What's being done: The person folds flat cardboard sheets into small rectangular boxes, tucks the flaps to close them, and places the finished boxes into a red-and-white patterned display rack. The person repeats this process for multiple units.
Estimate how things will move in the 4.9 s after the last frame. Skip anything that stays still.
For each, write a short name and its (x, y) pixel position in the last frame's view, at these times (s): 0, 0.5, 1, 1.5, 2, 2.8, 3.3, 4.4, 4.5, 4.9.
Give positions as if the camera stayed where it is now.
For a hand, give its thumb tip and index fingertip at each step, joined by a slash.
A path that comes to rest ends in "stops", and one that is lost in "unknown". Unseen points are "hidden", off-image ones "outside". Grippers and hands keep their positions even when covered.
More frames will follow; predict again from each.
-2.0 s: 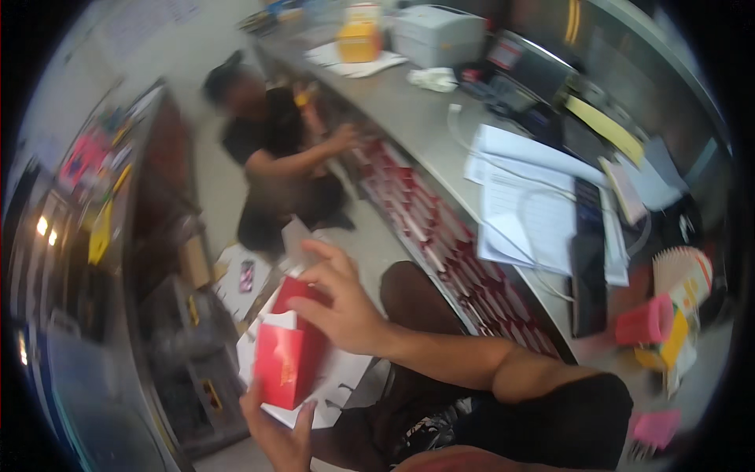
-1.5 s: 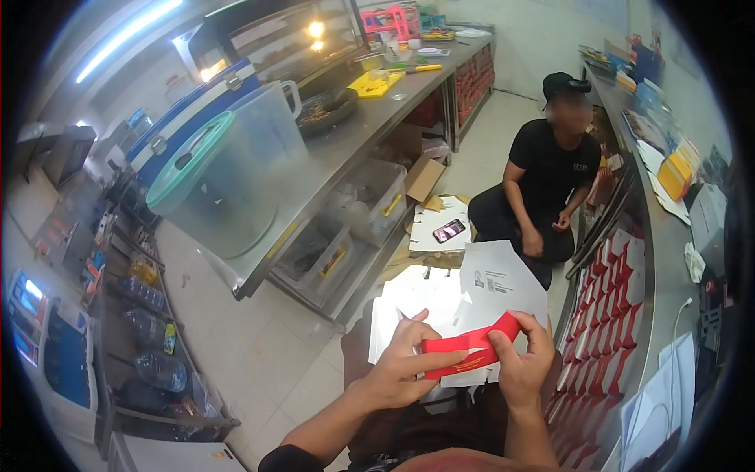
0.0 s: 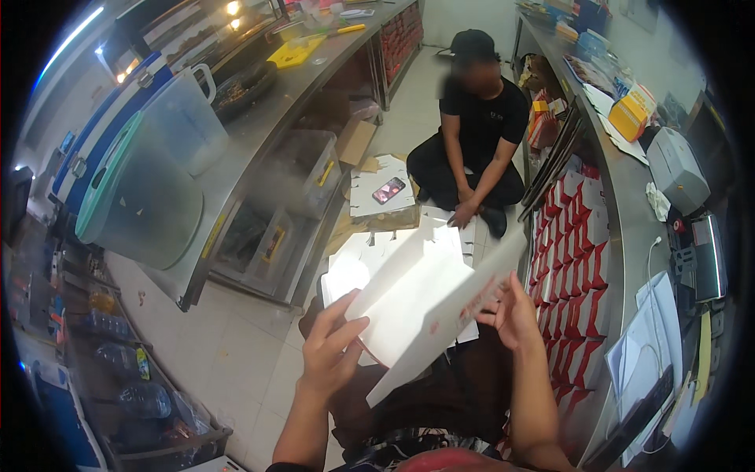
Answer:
red-and-white cardboard food box: (427, 304) (412, 341) (400, 359) (291, 406) (301, 448) (320, 426) (333, 438) (352, 423) (350, 420) (377, 416)
left hand: (363, 334)/(369, 319) (345, 349)/(351, 333) (293, 369)/(292, 346) (273, 413)/(281, 398) (304, 437)/(304, 424) (321, 427)/(331, 418) (326, 458)/(331, 451) (338, 435)/(330, 417) (338, 433)/(329, 415) (347, 429)/(345, 411)
right hand: (507, 276)/(487, 276) (476, 321)/(461, 315) (461, 355)/(464, 350) (308, 455)/(291, 435) (326, 458)/(329, 442) (332, 447)/(338, 443) (338, 468)/(340, 446) (345, 447)/(356, 442) (349, 442)/(361, 437) (351, 443)/(356, 426)

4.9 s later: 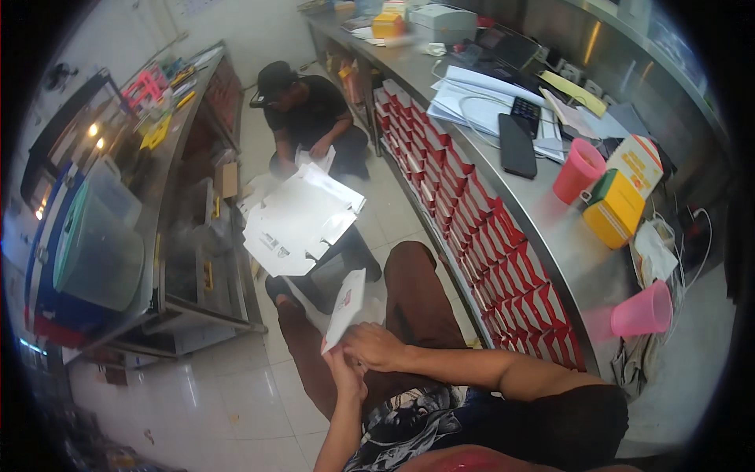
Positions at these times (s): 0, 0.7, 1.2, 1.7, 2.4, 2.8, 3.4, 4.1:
red-and-white cardboard food box: (350, 314) (354, 319) (358, 342) (356, 340) (357, 330) (347, 331) (365, 349) (354, 335)
left hand: (339, 346)/(329, 337) (343, 344)/(328, 336) (346, 362)/(334, 355) (343, 362)/(332, 358) (343, 355)/(349, 346) (290, 356)/(308, 341) (338, 348)/(340, 343) (337, 351)/(331, 336)
right hand: (349, 352)/(341, 333) (351, 343)/(341, 327) (355, 368)/(350, 350) (353, 369)/(346, 350) (379, 297)/(377, 287) (386, 284)/(372, 295) (369, 325)/(368, 328) (374, 306)/(374, 300)

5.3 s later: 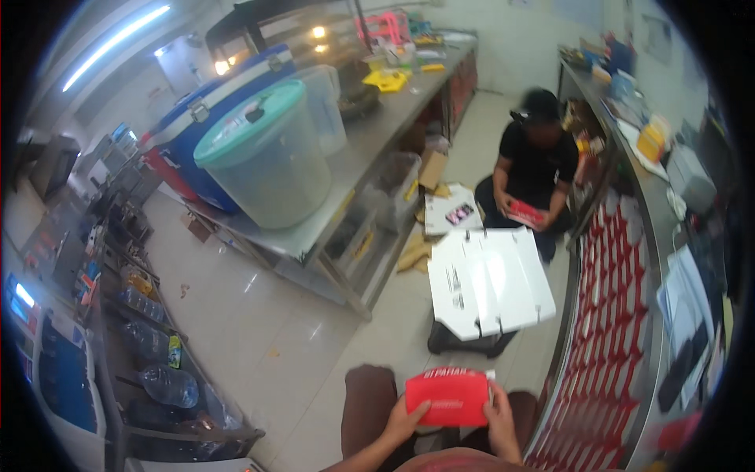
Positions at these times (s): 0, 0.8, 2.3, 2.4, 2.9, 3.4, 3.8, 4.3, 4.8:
red-and-white cardboard food box: (448, 398) (174, 140) (180, 96) (183, 96) (169, 112) (317, 423) (450, 412) (495, 383) (445, 301)
left hand: (427, 400)/(422, 388) (126, 201)/(129, 177) (150, 101)/(178, 89) (153, 101)/(179, 90) (147, 106)/(178, 90) (251, 311)/(328, 295) (464, 323)/(478, 323) (477, 312)/(487, 330) (405, 285)/(421, 291)
right hand: (481, 404)/(487, 381) (205, 107)/(231, 106) (202, 78)/(236, 88) (200, 79)/(234, 87) (162, 110)/(212, 109) (341, 469)/(394, 449) (463, 460)/(490, 446) (487, 441)/(546, 408) (473, 326)/(510, 288)

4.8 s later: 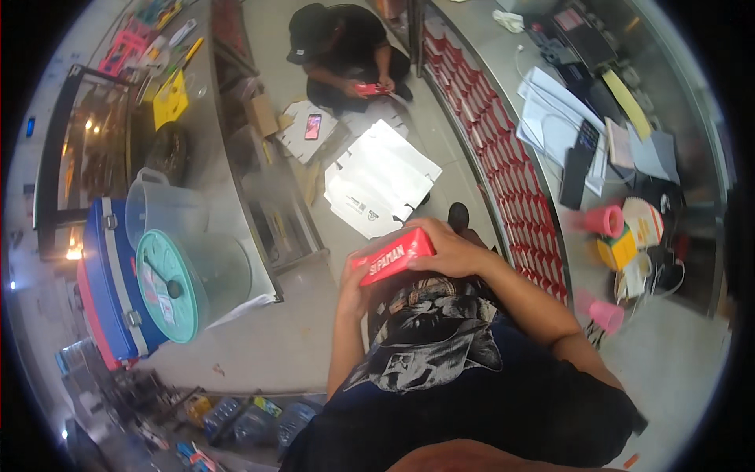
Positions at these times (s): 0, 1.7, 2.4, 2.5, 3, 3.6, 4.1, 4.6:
red-and-white cardboard food box: (395, 256) (391, 287) (437, 261) (442, 259) (433, 217) (419, 146) (425, 61) (450, 58)
left hand: (370, 264)/(372, 251) (373, 294)/(383, 282) (423, 274)/(414, 258) (428, 267)/(421, 252) (439, 259)/(411, 245) (416, 173)/(394, 165) (417, 70)/(403, 71) (456, 71)/(445, 65)
right hand: (421, 265)/(420, 227) (440, 291)/(443, 288) (447, 240)/(434, 231) (459, 253)/(443, 236) (450, 238)/(448, 199) (442, 191)/(449, 165) (454, 177)/(462, 163) (453, 170)/(460, 159)

